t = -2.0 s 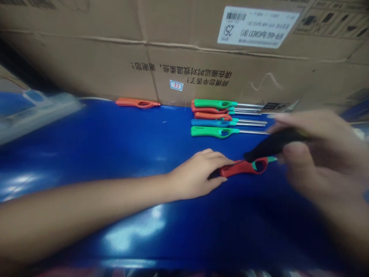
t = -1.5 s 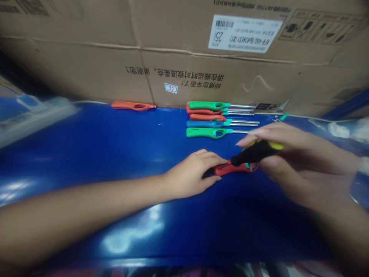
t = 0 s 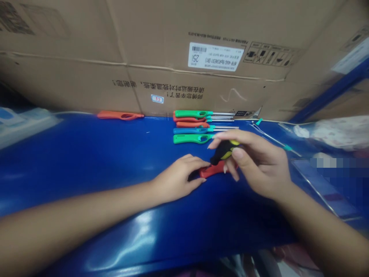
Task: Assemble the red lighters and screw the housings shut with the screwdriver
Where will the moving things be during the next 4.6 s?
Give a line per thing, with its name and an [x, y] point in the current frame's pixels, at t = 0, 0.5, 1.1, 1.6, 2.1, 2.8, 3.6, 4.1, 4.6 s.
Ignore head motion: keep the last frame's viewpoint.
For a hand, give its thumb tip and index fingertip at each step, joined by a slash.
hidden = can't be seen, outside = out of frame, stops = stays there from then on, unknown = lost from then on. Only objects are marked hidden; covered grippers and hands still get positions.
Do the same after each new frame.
red utility lighter: [216, 168] [217, 167] [216, 167] [218, 167] [217, 165] [198, 156] [198, 127] stops
black and yellow screwdriver: [221, 152] [221, 151] [225, 146] [229, 145] [280, 108] [263, 133] hidden hidden [261, 140]
left hand: [206, 179]/[213, 170] [206, 179]/[214, 169] [207, 179]/[214, 168] [207, 180]/[213, 167] [203, 178]/[210, 160] [184, 162]/[190, 157] [191, 129]/[192, 127] [184, 133]/[184, 125] [128, 122]/[126, 116]
right hand: [232, 152]/[218, 134] [224, 154]/[214, 132] [216, 153]/[218, 131] [226, 148]/[221, 129] [265, 105]/[277, 106] [260, 148]/[252, 139] [255, 147]/[249, 133] [259, 148]/[249, 136] [225, 154]/[221, 156]

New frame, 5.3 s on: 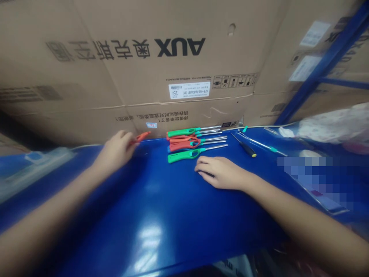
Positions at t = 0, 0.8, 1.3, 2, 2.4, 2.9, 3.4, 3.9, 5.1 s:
red lighter housing half: [138, 139] [190, 176] [190, 173] [192, 171] [189, 170] [187, 170] [185, 168] [184, 166] [181, 163]
red lighter housing half: [138, 137] [190, 173] [191, 163] [198, 189] [194, 189] [190, 185] [188, 185] [188, 180] [190, 180]
left hand: [138, 145]/[136, 146] [181, 183]/[183, 172] [179, 181]/[181, 168] [176, 179]/[181, 167] [181, 184]/[187, 174] [176, 179]/[184, 176] [185, 190]/[190, 176] [182, 188]/[188, 175] [182, 187]/[187, 178]
right hand: [201, 174]/[196, 174] [206, 180]/[210, 175] [209, 161]/[208, 163] [212, 181]/[225, 180] [206, 181]/[206, 175] [203, 179]/[200, 178] [200, 177]/[201, 177] [198, 174]/[195, 171] [261, 144]/[258, 141]

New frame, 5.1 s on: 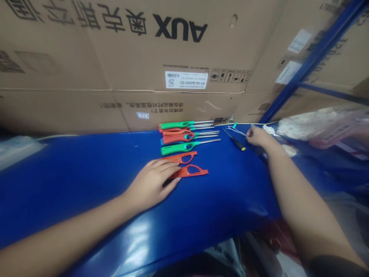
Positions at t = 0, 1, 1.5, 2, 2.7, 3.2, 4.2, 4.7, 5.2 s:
red lighter housing half: [186, 172] [182, 168] [182, 168] [180, 168] [180, 168] [180, 168] [179, 168] [180, 171] [182, 176]
metal nozzle with wired igniter: [250, 137] [206, 152] [196, 158] [194, 162] [195, 164] [195, 164] [195, 163] [195, 167] [194, 168]
left hand: [178, 179]/[182, 170] [182, 165]/[182, 148] [179, 166]/[183, 162] [177, 164]/[183, 160] [179, 165]/[186, 161] [179, 169]/[186, 164] [177, 166]/[182, 164] [180, 170]/[184, 168] [183, 175]/[187, 174]
right hand: [249, 139]/[247, 137] [204, 155]/[206, 157] [202, 163]/[201, 163] [200, 167]/[195, 167] [200, 167]/[197, 167] [201, 165]/[200, 167] [200, 164]/[200, 165] [197, 171]/[200, 169] [192, 172]/[192, 172]

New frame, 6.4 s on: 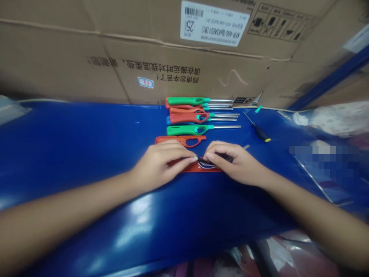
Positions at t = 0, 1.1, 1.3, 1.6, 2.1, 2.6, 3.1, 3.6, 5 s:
left hand: [194, 162]/[201, 161] [195, 166]/[199, 165] [195, 167]/[199, 166] [195, 168]/[201, 167] [195, 167]/[199, 166] [193, 161]/[196, 162] [199, 169]/[200, 165] [202, 174]/[203, 167] [200, 168]/[201, 162]
right hand: [205, 159]/[207, 165] [205, 165]/[205, 167] [204, 166]/[204, 167] [204, 166]/[204, 168] [204, 168]/[204, 166] [207, 166]/[207, 166] [207, 166]/[206, 167] [209, 168]/[209, 168] [218, 164]/[219, 165]

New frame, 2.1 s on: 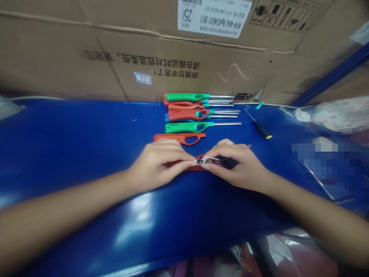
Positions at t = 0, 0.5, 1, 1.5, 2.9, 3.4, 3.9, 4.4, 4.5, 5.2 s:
metal nozzle with wired igniter: [210, 159] [212, 160] [211, 160] [211, 163] [212, 158] [210, 160] [210, 162] [210, 162] [209, 162] [209, 169]
left hand: [194, 165]/[198, 164] [192, 160]/[195, 160] [198, 168]/[200, 164] [202, 173]/[202, 166] [199, 167]/[200, 160] [201, 170]/[201, 165] [202, 171]/[202, 167] stops
right hand: [204, 167]/[204, 165] [207, 164]/[206, 165] [207, 165]/[206, 165] [208, 167]/[208, 167] [218, 162]/[219, 163] [214, 155]/[208, 153] [212, 161]/[213, 161] [214, 158]/[215, 159] [214, 158]/[215, 159] [212, 168]/[211, 170]

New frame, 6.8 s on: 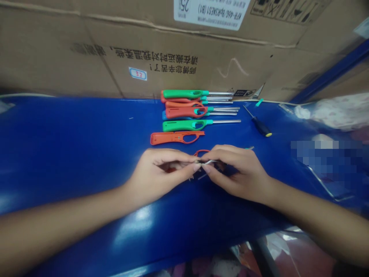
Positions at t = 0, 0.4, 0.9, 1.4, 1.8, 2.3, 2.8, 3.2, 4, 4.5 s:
metal nozzle with wired igniter: [209, 162] [209, 160] [210, 161] [212, 158] [212, 160] [211, 162] [211, 164] [211, 163] [211, 171] [211, 173]
left hand: [198, 169]/[200, 162] [199, 167]/[202, 159] [199, 168]/[204, 164] [198, 165]/[201, 157] [198, 165]/[201, 159] [199, 165]/[203, 160] [199, 168]/[206, 163] [199, 169]/[206, 163] [198, 173]/[207, 170] [199, 179]/[208, 174]
right hand: [205, 168]/[201, 165] [206, 165]/[203, 163] [204, 167]/[204, 166] [210, 162]/[210, 167] [209, 166]/[210, 167] [209, 167]/[211, 169] [208, 167]/[211, 171] [208, 168]/[210, 171] [209, 175]/[210, 178] [209, 180]/[212, 181]

